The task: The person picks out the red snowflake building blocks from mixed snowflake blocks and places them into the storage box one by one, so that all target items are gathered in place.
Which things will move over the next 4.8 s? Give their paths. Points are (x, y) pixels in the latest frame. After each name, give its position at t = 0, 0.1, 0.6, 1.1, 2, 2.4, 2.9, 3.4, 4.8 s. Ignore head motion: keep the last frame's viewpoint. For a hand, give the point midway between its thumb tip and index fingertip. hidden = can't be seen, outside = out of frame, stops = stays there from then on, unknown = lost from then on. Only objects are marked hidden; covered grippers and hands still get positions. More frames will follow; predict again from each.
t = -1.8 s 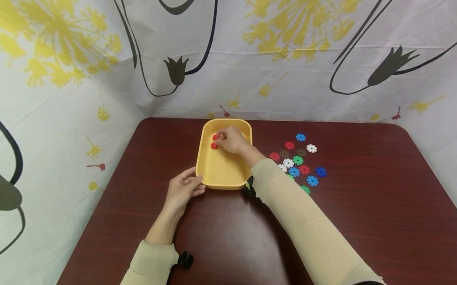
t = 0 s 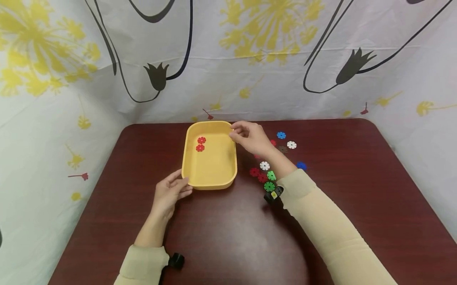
right hand: (233, 132) (237, 131) (254, 129) (267, 133) (283, 144) (286, 152) (288, 159) (289, 161) (290, 165)

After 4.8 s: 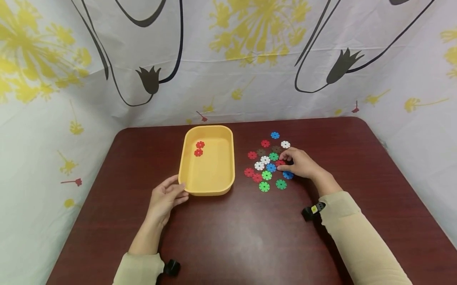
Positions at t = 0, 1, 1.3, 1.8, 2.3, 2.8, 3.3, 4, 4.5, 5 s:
red snowflake block: (281, 164) (281, 162) (281, 162) (281, 162) (282, 160) (282, 151) (279, 144) (269, 140) (258, 139) (251, 138)
right hand: (283, 165) (283, 164) (283, 164) (283, 164) (284, 161) (284, 153) (281, 145) (270, 141) (260, 139) (252, 139)

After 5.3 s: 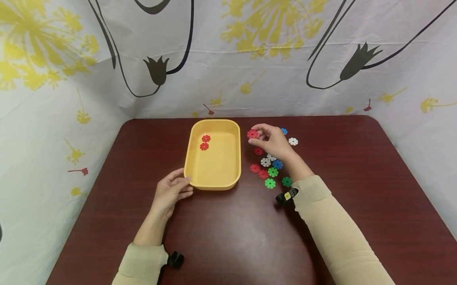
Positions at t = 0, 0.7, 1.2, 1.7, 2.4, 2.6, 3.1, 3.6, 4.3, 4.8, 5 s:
red snowflake block: (252, 135) (238, 136) (230, 136) (224, 133) (211, 136) (207, 137) (201, 141) (201, 147) (204, 152) (201, 155) (202, 155)
right hand: (254, 135) (240, 137) (232, 137) (226, 134) (212, 137) (209, 139) (202, 142) (203, 149) stops

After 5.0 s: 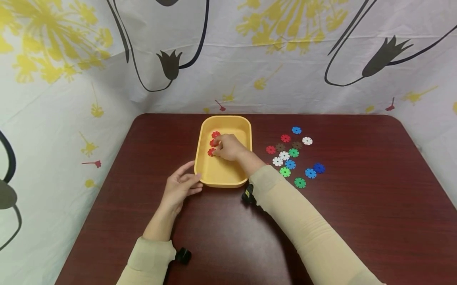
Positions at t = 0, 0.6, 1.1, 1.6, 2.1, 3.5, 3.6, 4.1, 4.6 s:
right hand: (216, 149) (214, 137) (227, 132) (243, 132) (258, 133) (269, 151) (269, 153) (269, 164) (269, 169)

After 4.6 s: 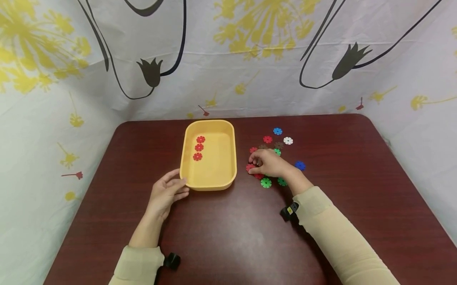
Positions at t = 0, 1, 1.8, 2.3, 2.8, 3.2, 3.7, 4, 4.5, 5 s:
red snowflake block: (251, 168) (251, 165) (251, 157) (251, 145) (244, 141) (237, 142) (227, 144) (222, 143) (213, 144) (207, 148)
right hand: (253, 169) (253, 166) (253, 159) (252, 147) (246, 144) (239, 143) (228, 145) (223, 145) (215, 147) (208, 150)

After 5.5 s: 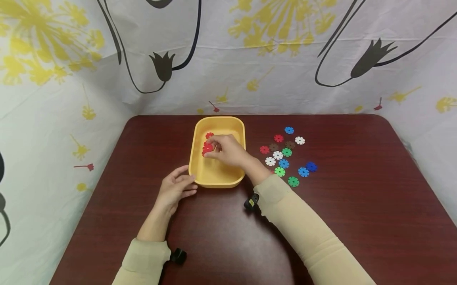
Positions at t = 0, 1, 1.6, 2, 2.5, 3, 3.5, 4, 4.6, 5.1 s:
red snowflake block: (208, 148) (208, 160) (206, 163) stops
right hand: (209, 151) (210, 164) (208, 162) (205, 150) (211, 145) (222, 139) (234, 137) (246, 138) (260, 142) (266, 149)

